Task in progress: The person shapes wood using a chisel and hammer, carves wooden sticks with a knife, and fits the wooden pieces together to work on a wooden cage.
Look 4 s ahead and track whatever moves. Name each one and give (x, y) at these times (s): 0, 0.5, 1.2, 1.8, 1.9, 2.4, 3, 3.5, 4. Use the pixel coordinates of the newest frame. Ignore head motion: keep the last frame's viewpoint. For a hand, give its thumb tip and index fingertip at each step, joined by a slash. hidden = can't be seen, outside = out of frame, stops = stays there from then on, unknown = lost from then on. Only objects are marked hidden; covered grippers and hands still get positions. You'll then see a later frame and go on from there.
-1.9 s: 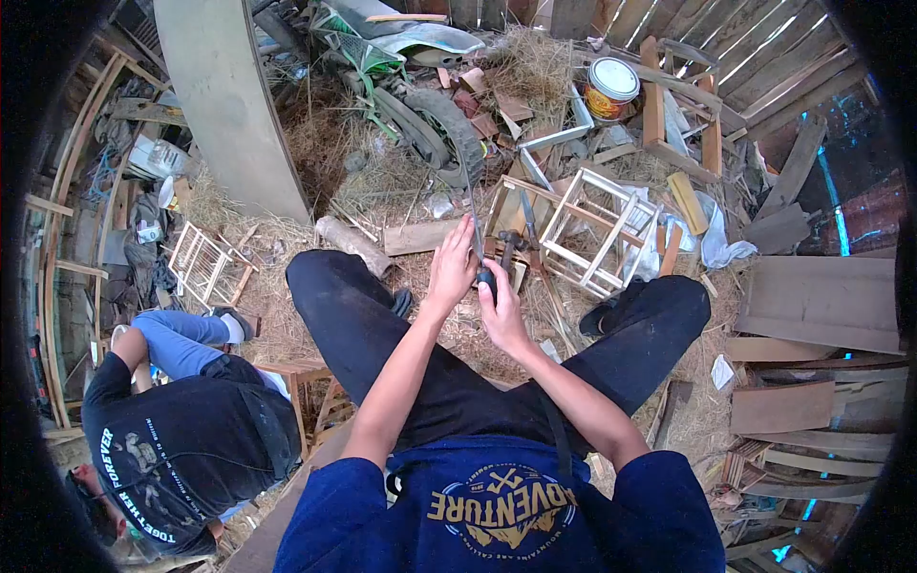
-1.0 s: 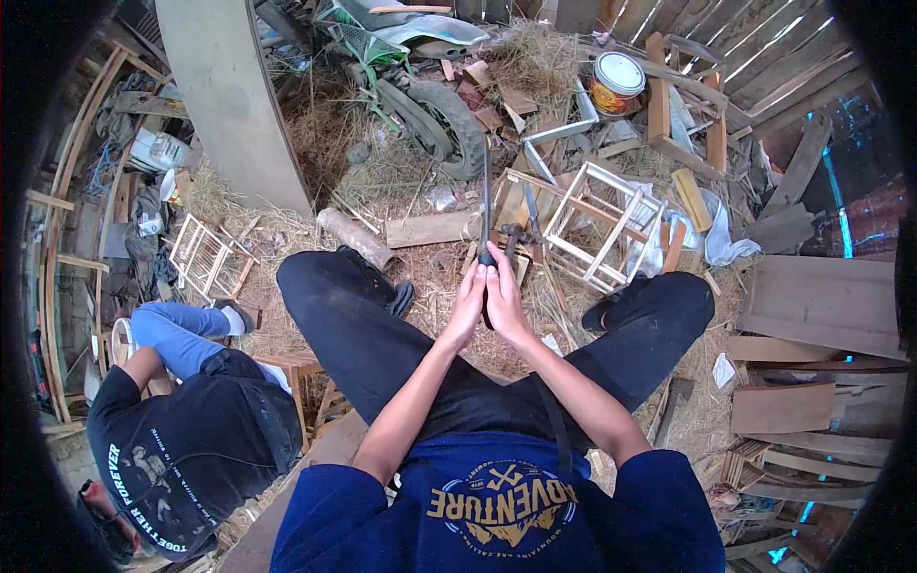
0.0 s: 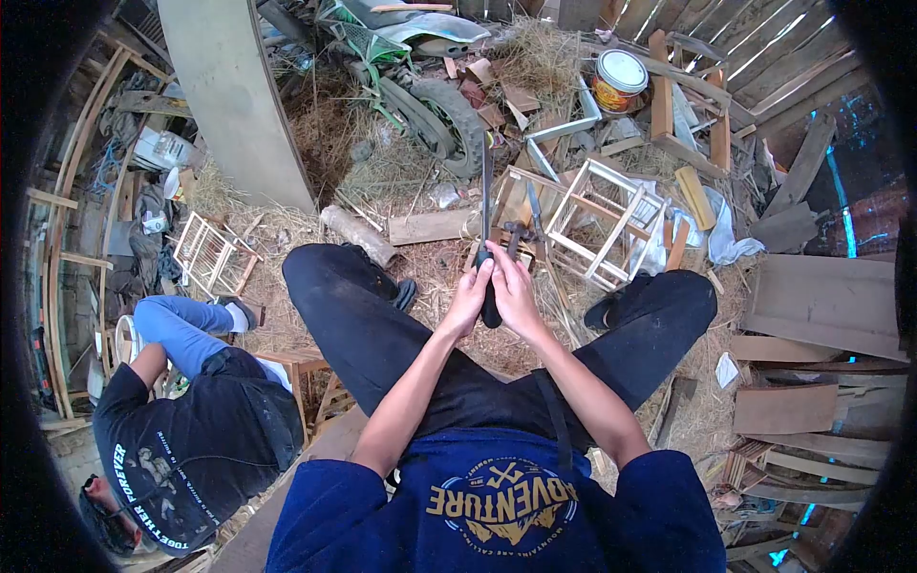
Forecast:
long knife with black handle: (484, 229) (472, 231) (473, 225) (477, 229) (477, 226) (474, 223) (466, 212) (458, 197) (452, 203)
ball-peen hammer: (513, 244) (513, 244) (513, 244) (513, 244) (513, 244) (513, 244) (513, 244) (497, 227) (505, 220)
left hand: (489, 261)/(501, 268) (477, 260)/(489, 276) (469, 255)/(475, 272) (471, 255)/(473, 274) (470, 253)/(472, 271) (468, 249)/(471, 267) (461, 240)/(465, 261) (453, 227)/(460, 247) (449, 228)/(459, 248)
right hand: (496, 268)/(490, 243) (490, 241)/(491, 223) (473, 212)/(483, 199) (485, 211)/(489, 197) (485, 208)/(489, 195) (492, 222)/(506, 205) (498, 282)/(507, 269) (488, 280)/(506, 280) (513, 279)/(521, 293)

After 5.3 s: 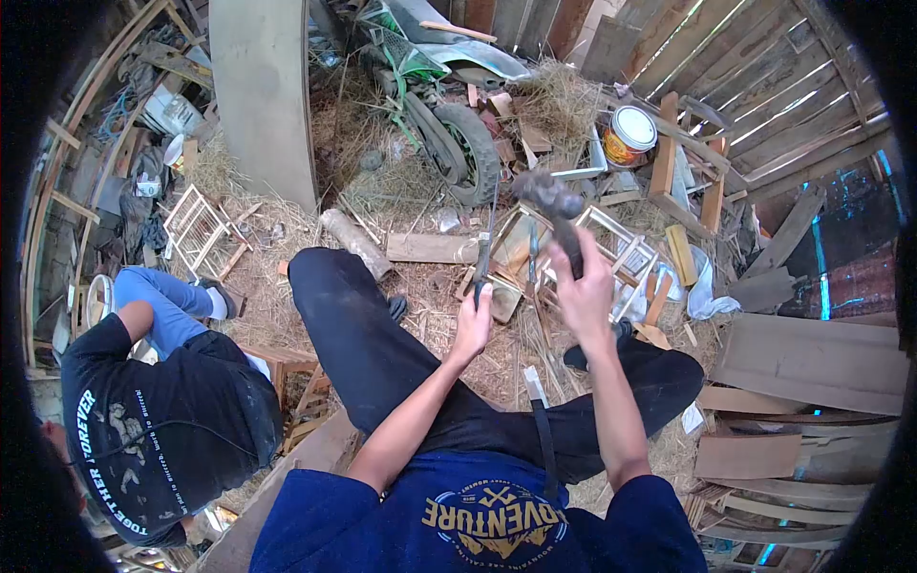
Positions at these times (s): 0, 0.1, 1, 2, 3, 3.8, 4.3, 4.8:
long knife with black handle: (484, 246) (486, 245) (493, 243) (494, 249) (520, 278) (489, 251) (483, 254) (474, 255)
ball-peen hammer: (563, 229) (571, 220) (574, 221) (544, 249) (556, 233) (566, 238) (664, 206) (542, 233)
left hand: (487, 287)/(489, 301) (488, 286)/(491, 301) (492, 285)/(491, 304) (490, 280)/(492, 302) (515, 299)/(507, 314) (484, 288)/(481, 305) (471, 284)/(471, 314) (464, 280)/(461, 313)
right hand: (554, 244)/(566, 229) (559, 236)/(574, 220) (553, 230)/(567, 212) (541, 259)/(546, 260) (549, 248)/(554, 253) (562, 249)/(558, 258) (644, 215)/(638, 198) (539, 242)/(540, 247)

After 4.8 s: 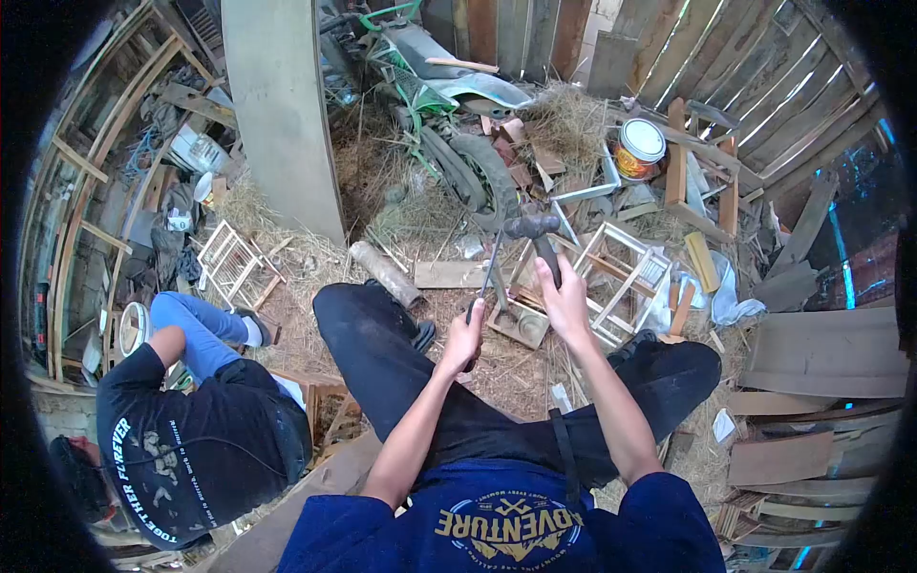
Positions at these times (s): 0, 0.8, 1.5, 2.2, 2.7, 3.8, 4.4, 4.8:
long knife with black handle: (487, 276) (483, 276) (513, 273) (525, 276) (533, 282) (505, 282) (528, 296) (513, 282)
ball-peen hammer: (545, 251) (562, 285) (589, 257) (651, 187) (554, 250) (608, 190) (556, 264) (674, 166)
left hand: (479, 300)/(477, 331) (474, 300)/(473, 333) (504, 299)/(496, 331) (517, 302)/(505, 334) (528, 302)/(519, 336) (498, 300)/(489, 334) (521, 314)/(509, 340) (506, 299)/(495, 333)
right hand: (541, 259)/(545, 264) (559, 290)/(565, 285) (573, 263)/(583, 252) (631, 202)/(628, 197) (550, 258)/(555, 269) (606, 204)/(596, 214) (553, 271)/(558, 276) (660, 189)/(651, 187)

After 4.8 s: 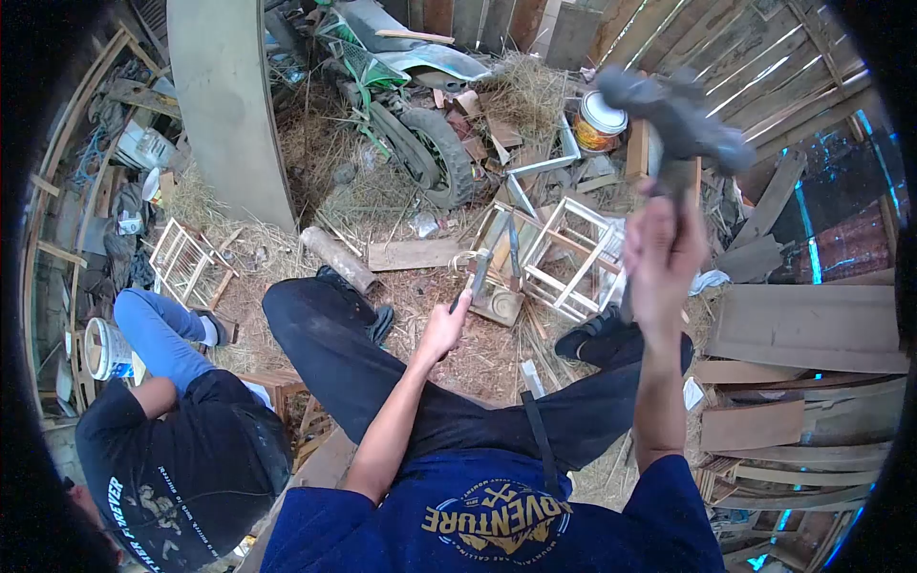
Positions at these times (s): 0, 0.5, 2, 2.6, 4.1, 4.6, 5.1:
long knife with black handle: (476, 272) (465, 270) (477, 271) (488, 275) (504, 255) (488, 253) (485, 259)
ball-peen hammer: (671, 172) (534, 266) (701, 198) (566, 243) (591, 239) (542, 289) (655, 226)
left hand: (470, 291)/(461, 327) (453, 291)/(449, 322) (463, 288)/(445, 324) (473, 292)/(454, 320) (489, 274)/(462, 300) (469, 284)/(454, 276) (458, 294)/(447, 288)
right hand: (656, 200)/(641, 190) (527, 275)/(529, 284) (664, 209)/(648, 205) (561, 249)/(560, 263) (570, 250)/(577, 247) (535, 296)/(534, 309) (630, 239)/(622, 230)

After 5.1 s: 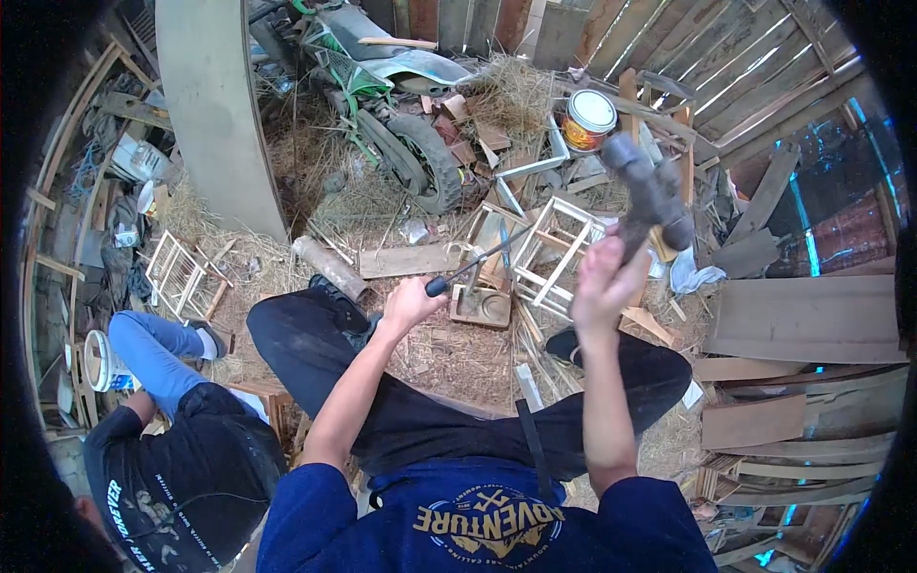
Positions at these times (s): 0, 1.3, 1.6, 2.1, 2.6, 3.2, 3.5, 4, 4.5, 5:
long knife with black handle: (470, 265) (491, 268) (493, 267) (487, 263) (468, 257) (470, 271) (474, 268) (496, 274) (503, 291) (489, 278)
ball-peen hammer: (638, 226) (560, 282) (582, 257) (543, 281) (525, 261) (587, 279) (554, 261) (663, 203) (560, 293) (580, 261)
left hand: (444, 301)/(433, 295) (460, 284)/(455, 275) (462, 296)/(454, 284) (458, 291)/(447, 285) (441, 290)/(432, 287) (439, 304)/(431, 296) (447, 303)/(442, 295) (468, 303)/(461, 296) (481, 311)/(475, 303) (461, 304)/(452, 301)
right hand: (611, 241)/(604, 232) (551, 282)/(549, 290) (568, 266)/(568, 273) (529, 288)/(533, 283) (513, 281)/(517, 278) (549, 282)/(547, 280) (539, 276)/(542, 288) (633, 220)/(624, 256) (549, 300)/(550, 314) (577, 277)/(562, 295)

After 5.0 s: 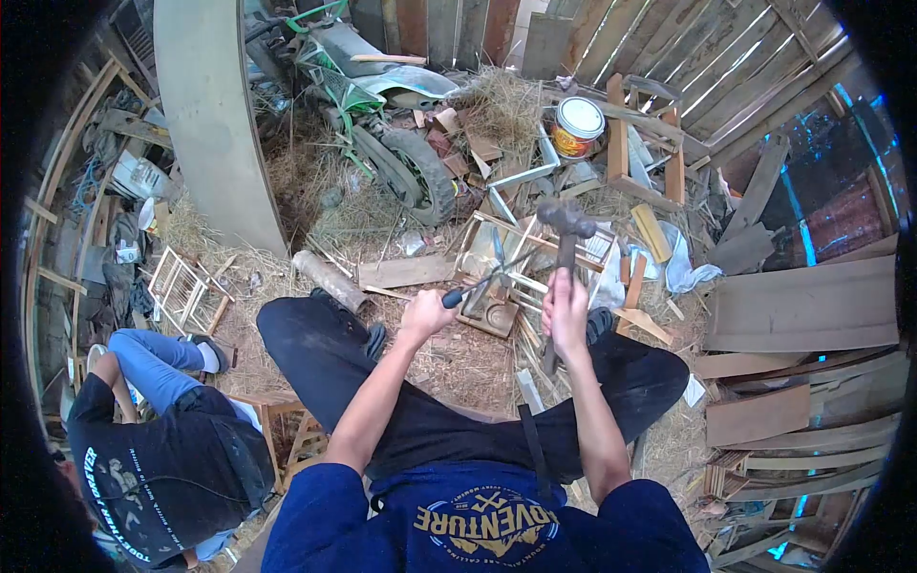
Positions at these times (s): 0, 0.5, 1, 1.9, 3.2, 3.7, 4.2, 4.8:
ball-peen hammer: (566, 255) (529, 285) (579, 224) (541, 256) (537, 283) (542, 262) (534, 260) (562, 246)
right hand: (563, 270)/(551, 289) (534, 289)/(528, 310) (584, 243)/(561, 265) (547, 265)/(535, 290) (542, 293)/(529, 314) (540, 281)/(524, 298) (538, 272)/(528, 290) (568, 260)/(546, 276)

